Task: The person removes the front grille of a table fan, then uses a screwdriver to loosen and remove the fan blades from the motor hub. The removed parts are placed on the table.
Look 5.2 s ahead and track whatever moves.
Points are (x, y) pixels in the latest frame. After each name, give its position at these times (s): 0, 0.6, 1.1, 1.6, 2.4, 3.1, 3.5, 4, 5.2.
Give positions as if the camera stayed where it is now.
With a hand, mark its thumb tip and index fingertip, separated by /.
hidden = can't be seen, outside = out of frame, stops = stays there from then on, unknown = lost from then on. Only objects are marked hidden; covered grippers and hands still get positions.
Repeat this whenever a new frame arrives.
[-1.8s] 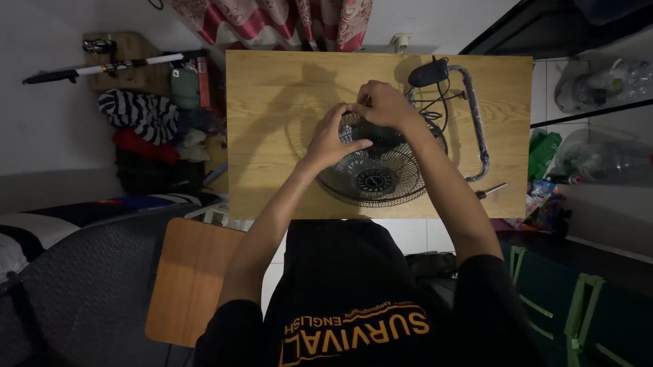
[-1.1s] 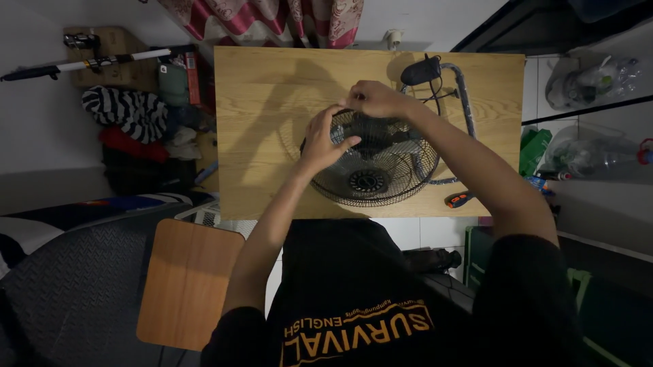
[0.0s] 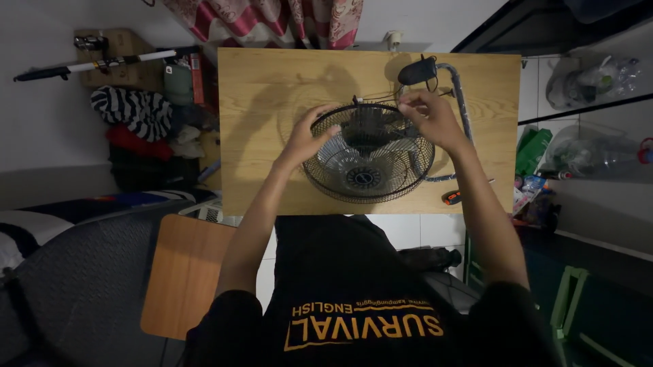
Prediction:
table fan body with blades and metal stand: (386, 138) (382, 144) (390, 149) (386, 149) (383, 146) (377, 143) (388, 152) (386, 149) (378, 142)
left hand: (339, 131)/(334, 107) (303, 142)/(307, 137) (317, 148)/(319, 146) (308, 150)/(308, 149) (301, 146)/(298, 153) (292, 141)/(291, 150) (294, 128)/(289, 135) (397, 158)/(392, 105) (393, 155)/(388, 110)
right hand: (402, 107)/(402, 99) (323, 152)/(327, 124) (326, 174)/(324, 144) (326, 172)/(322, 140) (309, 168)/(311, 133) (308, 163)/(308, 133) (309, 152)/(313, 127) (431, 125)/(425, 128) (404, 113)/(399, 119)

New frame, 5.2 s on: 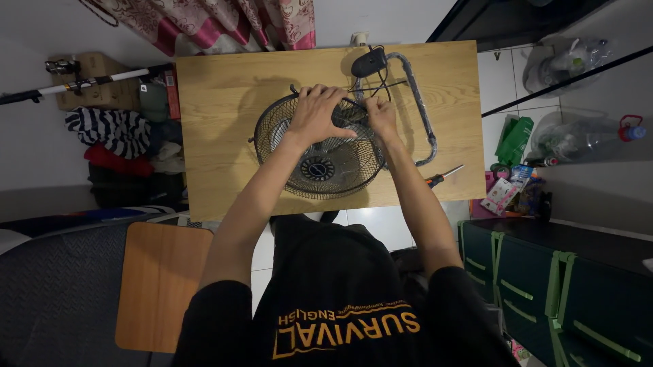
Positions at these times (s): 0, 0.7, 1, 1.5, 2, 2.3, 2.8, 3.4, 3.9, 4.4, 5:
round black wire front grille: (318, 157) (315, 157) (315, 155) (313, 154) (316, 148) (326, 146) (354, 130) (365, 115) (364, 112) stops
table fan body with blades and metal stand: (341, 128) (337, 129) (338, 125) (335, 125) (338, 123) (341, 123) (356, 121) (364, 114) stops
left hand: (353, 138)/(344, 94) (352, 138)/(343, 92) (312, 121)/(296, 97) (262, 151)/(257, 138) (266, 142)/(263, 135) (274, 139)/(270, 135) (300, 136)/(294, 128) (308, 114)/(309, 110) (309, 102)/(307, 98) (299, 103)/(302, 98) (299, 103)/(301, 99)
right hand: (365, 99)/(361, 104) (382, 111)/(379, 109) (366, 166)/(381, 139) (358, 162)/(368, 140) (366, 152)/(372, 136) (377, 145)/(381, 131) (411, 124)/(403, 121) (438, 135)/(422, 128) (434, 123)/(422, 133) (430, 120)/(421, 124) (432, 121)/(419, 122)

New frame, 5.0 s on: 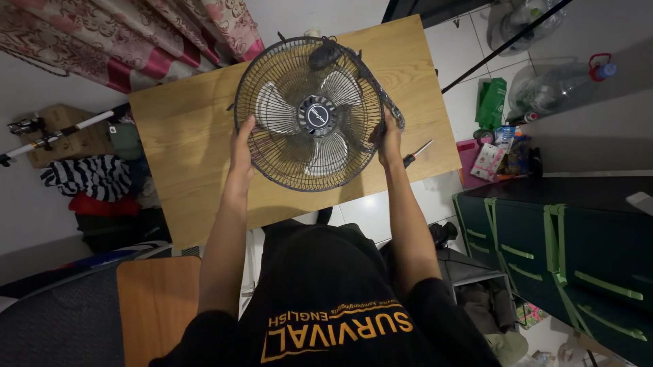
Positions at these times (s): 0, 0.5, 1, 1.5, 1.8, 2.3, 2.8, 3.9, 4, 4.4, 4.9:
round black wire front grille: (315, 115) (313, 114) (310, 113) (316, 114) (320, 113) (317, 115) (314, 115) (312, 105) stops
left hand: (250, 118)/(255, 113) (247, 115)/(258, 112) (245, 113)/(257, 111) (252, 113)/(261, 110) (256, 112)/(263, 108) (255, 117)/(257, 112) (267, 158)/(261, 146) (275, 147)/(273, 137) (273, 148)/(272, 138) (269, 149)/(270, 141) (270, 144)/(265, 136)
right hand: (390, 112)/(378, 115) (387, 106)/(378, 116) (396, 112)/(384, 126) (348, 183)/(339, 190) (348, 182)/(342, 188) (348, 179)/(339, 187) (344, 179)/(338, 186) (342, 170)/(340, 180) (340, 170)/(339, 181) (334, 174)/(334, 181) (337, 168)/(333, 175)

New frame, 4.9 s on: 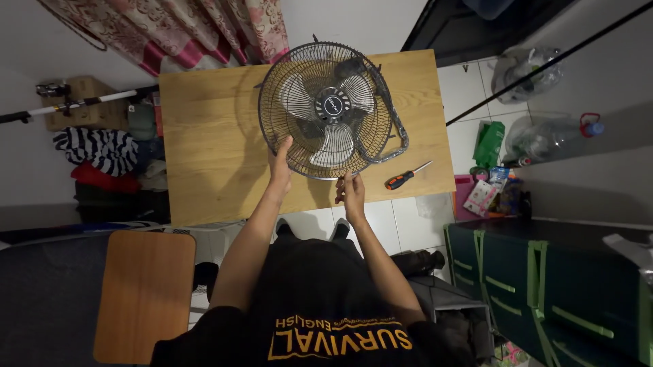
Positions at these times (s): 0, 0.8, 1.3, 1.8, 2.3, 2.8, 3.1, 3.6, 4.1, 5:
round black wire front grille: (330, 108) (330, 102) (329, 101) (328, 103) (336, 109) (331, 111) (330, 112) (331, 114) (303, 129) (299, 141)
table fan body with blades and metal stand: (333, 114) (334, 111) (331, 111) (328, 113) (337, 118) (332, 118) (332, 119) (331, 120) (318, 121) (316, 126)
left hand: (288, 139)/(283, 132) (287, 133)/(282, 129) (285, 129)/(282, 127) (284, 130)/(281, 126) (269, 138)/(292, 136) (272, 156)/(280, 152) (274, 157)/(279, 157) (270, 155)/(278, 155) (254, 166)/(263, 166) (256, 175)/(263, 173)
right hand: (348, 172)/(343, 179) (349, 167)/(345, 183) (343, 169)/(341, 183) (335, 178)/(340, 191) (372, 150)/(353, 151) (362, 152)/(350, 151) (363, 154)/(349, 154) (362, 158)/(350, 156) (327, 172)/(336, 161) (326, 180)/(355, 167)

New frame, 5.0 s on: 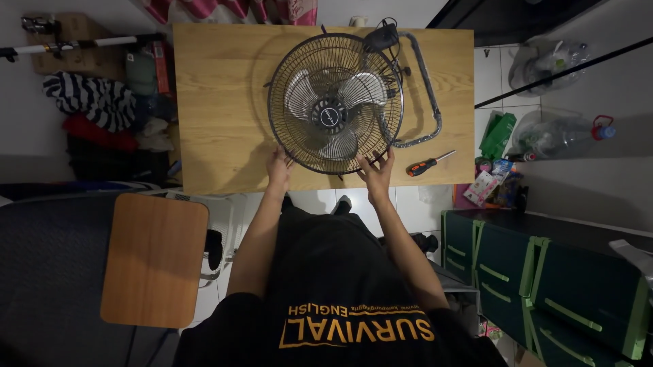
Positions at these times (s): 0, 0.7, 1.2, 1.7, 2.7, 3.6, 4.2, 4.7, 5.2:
round black wire front grille: (331, 112) (329, 116) (335, 122) (340, 138) (348, 141) (346, 140) (342, 122) (340, 117) (337, 122)
table fan body with blades and metal stand: (351, 98) (349, 99) (354, 103) (358, 110) (368, 115) (369, 113) (365, 109) (363, 102) (360, 106)
left hand: (280, 145)/(287, 143) (281, 145)/(279, 141) (290, 153)/(285, 149) (296, 165)/(290, 160) (303, 167)/(297, 165) (300, 166)/(299, 166) (292, 141)/(299, 151) (289, 131)/(290, 141) (287, 135)/(286, 141)
right hand: (360, 157)/(388, 145) (378, 150)/(401, 139) (376, 131)/(402, 120) (383, 141)/(406, 123) (390, 145)/(414, 124) (384, 151)/(414, 127) (422, 84)/(420, 85) (402, 57)/(402, 66) (395, 66)/(402, 74)

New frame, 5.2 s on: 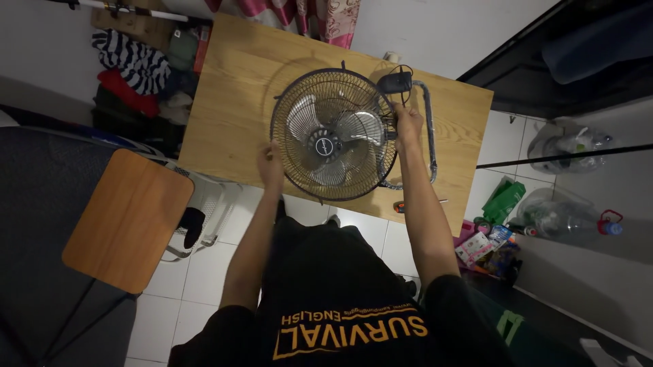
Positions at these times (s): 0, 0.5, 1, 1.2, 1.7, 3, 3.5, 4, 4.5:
round black wire front grille: (328, 142) (322, 143) (314, 144) (313, 152) (307, 160) (143, 30) (177, 47) (211, 53) (231, 56)
table fan body with blades and metal stand: (351, 131) (345, 128) (339, 128) (335, 132) stops
left hand: (275, 141)/(275, 146) (271, 139)/(272, 143) (267, 143)/(268, 144) (268, 149)/(272, 152) (258, 155)/(268, 158) (121, 103)/(130, 93) (139, 76)/(135, 65) (167, 83)/(165, 73) (184, 80)/(181, 74)
right hand: (395, 103)/(400, 113) (394, 103)/(396, 119) (379, 100)/(383, 109) (369, 105)/(370, 111) (366, 113)/(365, 119) (200, 30)/(205, 23) (162, 107)/(154, 97) (265, 64)/(283, 45) (289, 76)/(290, 80)

